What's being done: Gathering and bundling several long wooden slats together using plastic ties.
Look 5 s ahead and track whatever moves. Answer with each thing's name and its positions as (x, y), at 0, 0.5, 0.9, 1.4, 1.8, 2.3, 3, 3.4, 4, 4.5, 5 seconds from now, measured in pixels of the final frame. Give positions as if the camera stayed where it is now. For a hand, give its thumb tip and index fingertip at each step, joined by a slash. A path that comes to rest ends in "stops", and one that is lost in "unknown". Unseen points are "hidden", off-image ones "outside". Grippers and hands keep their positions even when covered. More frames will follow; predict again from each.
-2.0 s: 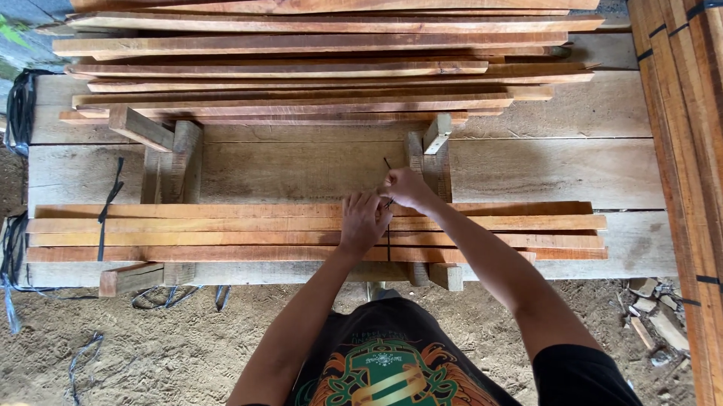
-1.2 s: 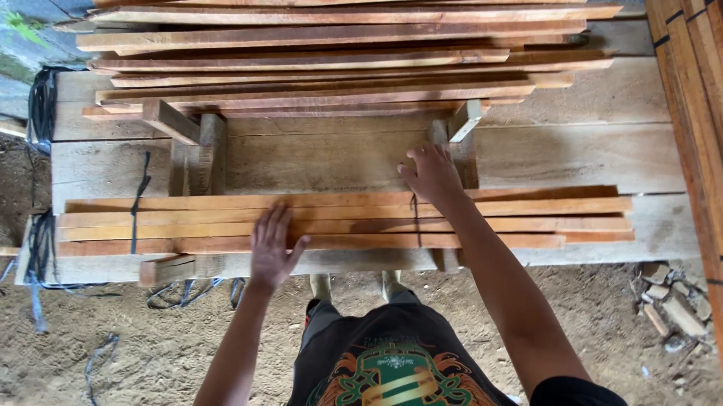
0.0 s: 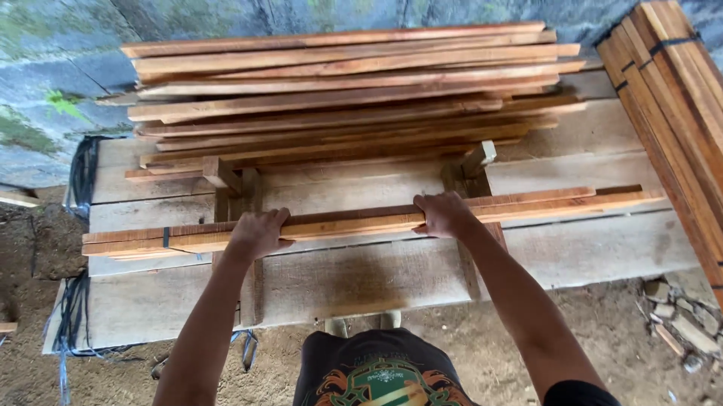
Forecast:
tied bundle of wooden slats: (367, 223) (364, 195) (368, 201) (372, 237) (369, 210) (373, 210) (370, 208) (372, 213) (373, 200) (372, 208) (375, 219)
left hand: (286, 237)/(279, 216) (285, 215)/(278, 192) (292, 220)/(292, 189) (289, 256)/(289, 233) (288, 224)/(285, 192) (295, 242)/(295, 203) (279, 243)/(305, 208) (272, 243)/(291, 216) (282, 227)/(279, 204) (288, 223)/(285, 200) (288, 242)/(291, 210)
right hand: (419, 226)/(418, 201) (414, 202)/(413, 177) (413, 204)/(411, 178) (424, 243)/(417, 214) (411, 213)/(415, 176) (411, 231)/(408, 191) (431, 223)/(407, 191) (434, 223)/(425, 189) (436, 207)/(439, 185) (428, 207)/(427, 181) (435, 230)/(427, 194)

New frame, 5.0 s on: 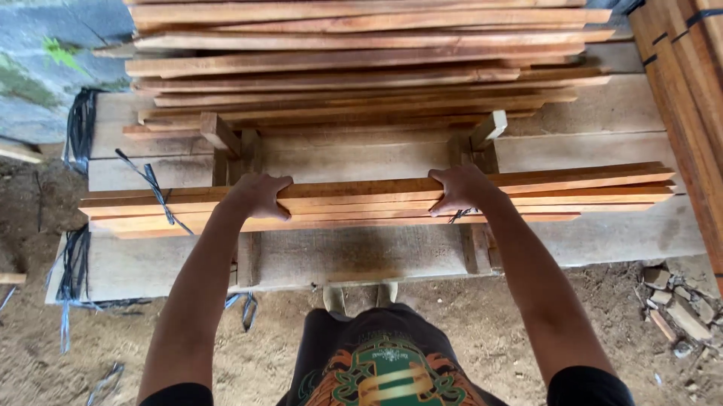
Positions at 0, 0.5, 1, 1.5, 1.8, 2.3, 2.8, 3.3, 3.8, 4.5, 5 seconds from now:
tied bundle of wooden slats: (375, 198) (375, 193) (373, 191) (380, 183) (384, 183) (368, 178) (392, 137) (534, 148) (721, 181) outside outside
left hand: (286, 217)/(290, 184) (300, 204)/(293, 169) (296, 201)/(294, 169) (304, 201)/(301, 193) (329, 197)/(326, 213) (328, 181)/(315, 192) (381, 152)/(347, 143) (551, 127)/(502, 109) outside/(700, 138) outside outside
right hand: (435, 214)/(430, 176) (425, 193)/(428, 164) (420, 188)/(423, 165) (417, 162)/(425, 158) (378, 153)/(397, 158) (387, 152)/(419, 166) (489, 152)/(521, 124) (718, 183)/(706, 193) outside outside outside

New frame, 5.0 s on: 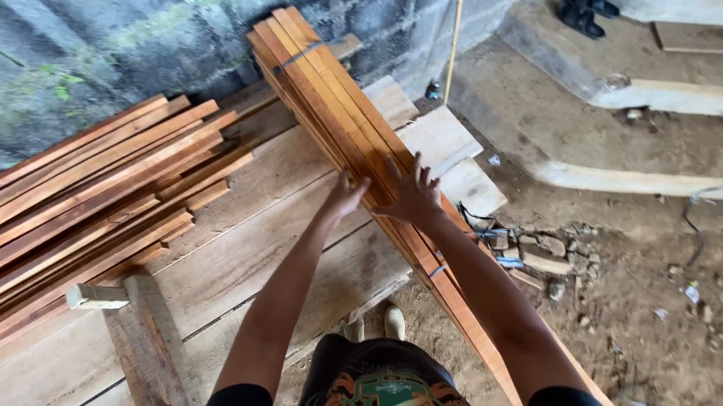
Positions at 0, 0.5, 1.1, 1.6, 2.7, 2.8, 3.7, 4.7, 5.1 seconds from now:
tied bundle of wooden slats: (390, 180) (387, 176) (382, 172) (391, 163) (256, 94) stops
long wooden slat: (62, 147) (62, 147) (62, 147) (62, 147) (62, 147) (62, 147) (62, 147) outside outside
left hand: (371, 175)/(347, 168) (373, 172)/(347, 158) (368, 183)/(373, 157) (303, 242)/(307, 221) outside outside outside outside outside
right hand: (365, 214)/(387, 154) (374, 211)/(383, 158) (372, 197)/(373, 152) (347, 214)/(353, 178) outside outside outside outside outside

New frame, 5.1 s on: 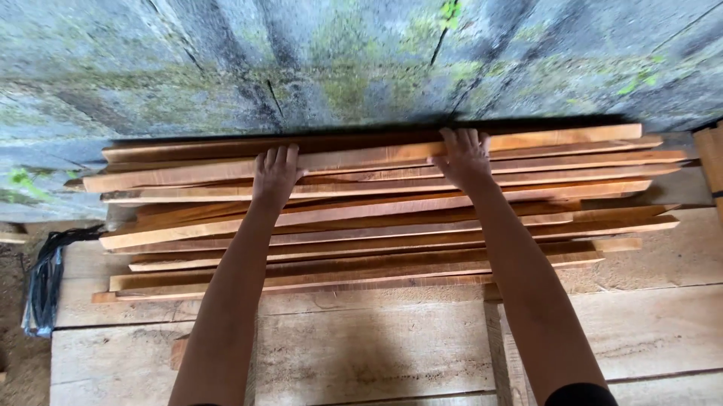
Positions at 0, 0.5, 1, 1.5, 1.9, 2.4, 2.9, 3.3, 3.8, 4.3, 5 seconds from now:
long wooden slat: (371, 156) (359, 204) (364, 327) (366, 304) (368, 300) (369, 315) (367, 336) (366, 335) (371, 328) (370, 354) (371, 347)
left hand: (301, 172)/(292, 150) (282, 223)/(272, 207) (288, 347)/(282, 336) (303, 325)/(301, 308) (312, 307)/(301, 292) (306, 336)/(301, 314) (300, 380)/(293, 358) (299, 389)/(296, 366) (298, 348)/(297, 336) (294, 400)/(292, 385) (292, 376)/(289, 370)
right hand: (433, 159)/(446, 135) (439, 216)/(454, 198) (439, 337)/(451, 325) (430, 326)/(439, 309) (432, 313)/(439, 299) (439, 333)/(442, 309) (444, 367)/(449, 346) (445, 380)/(449, 356) (447, 358)/(448, 341) (445, 370)/(449, 368) (443, 365)/(444, 356)

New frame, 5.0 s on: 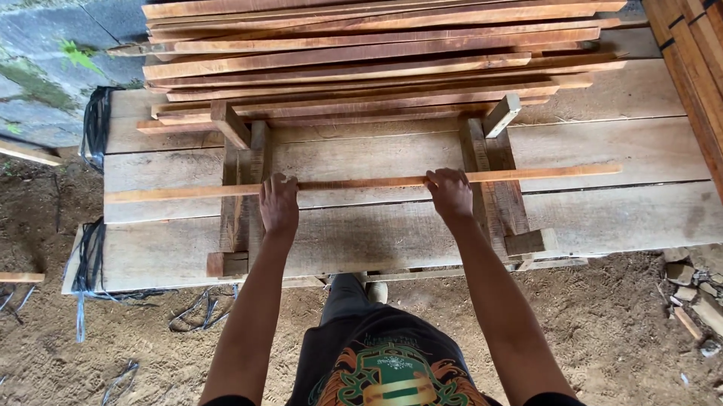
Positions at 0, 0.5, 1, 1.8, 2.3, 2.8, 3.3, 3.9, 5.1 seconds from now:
long wooden slat: (364, 183) (362, 192) (364, 195) (366, 204) (367, 212) (366, 224) (367, 234) stops
long wooden slat: (356, 106) (356, 106) (356, 106) (356, 106) (356, 106) (356, 106) (356, 106) (356, 106) (355, 89)
left hand: (296, 191)/(294, 186) (296, 202)/(292, 188) (297, 206)/(293, 195) (298, 206)/(292, 202) (296, 220)/(293, 208) (295, 231)/(295, 222) (297, 238)/(298, 228) (297, 185)/(293, 187) (282, 103)/(270, 84)
right hand: (425, 185)/(425, 177) (425, 193)/(427, 182) (428, 196)/(430, 190) (426, 200)/(430, 194) (432, 214)/(430, 194) (438, 223)/(438, 214) (439, 232)/(439, 221) (432, 168)/(436, 171) (435, 83)/(444, 67)

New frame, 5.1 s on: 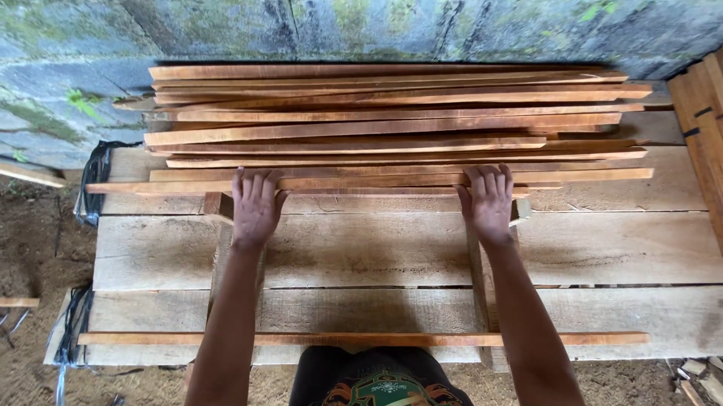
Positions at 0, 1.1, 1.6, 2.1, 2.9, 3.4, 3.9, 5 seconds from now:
long wooden slat: (367, 180) (371, 225) (374, 241) (371, 248) (374, 255) (371, 275) (372, 283) (369, 306)
left hand: (288, 190)/(277, 172) (305, 221)/(301, 211) (302, 242)/(301, 227) (304, 247)/(298, 247) (301, 254)/(301, 252) (304, 297)/(298, 278) (301, 293)/(300, 285) (307, 293)/(297, 296)
right hand: (454, 181)/(464, 166) (439, 225)/(442, 220) (443, 243)/(443, 228) (444, 249)/(450, 242) (447, 260)/(452, 250) (443, 292)/(449, 270) (440, 286)/(449, 280) (436, 290)/(444, 297)

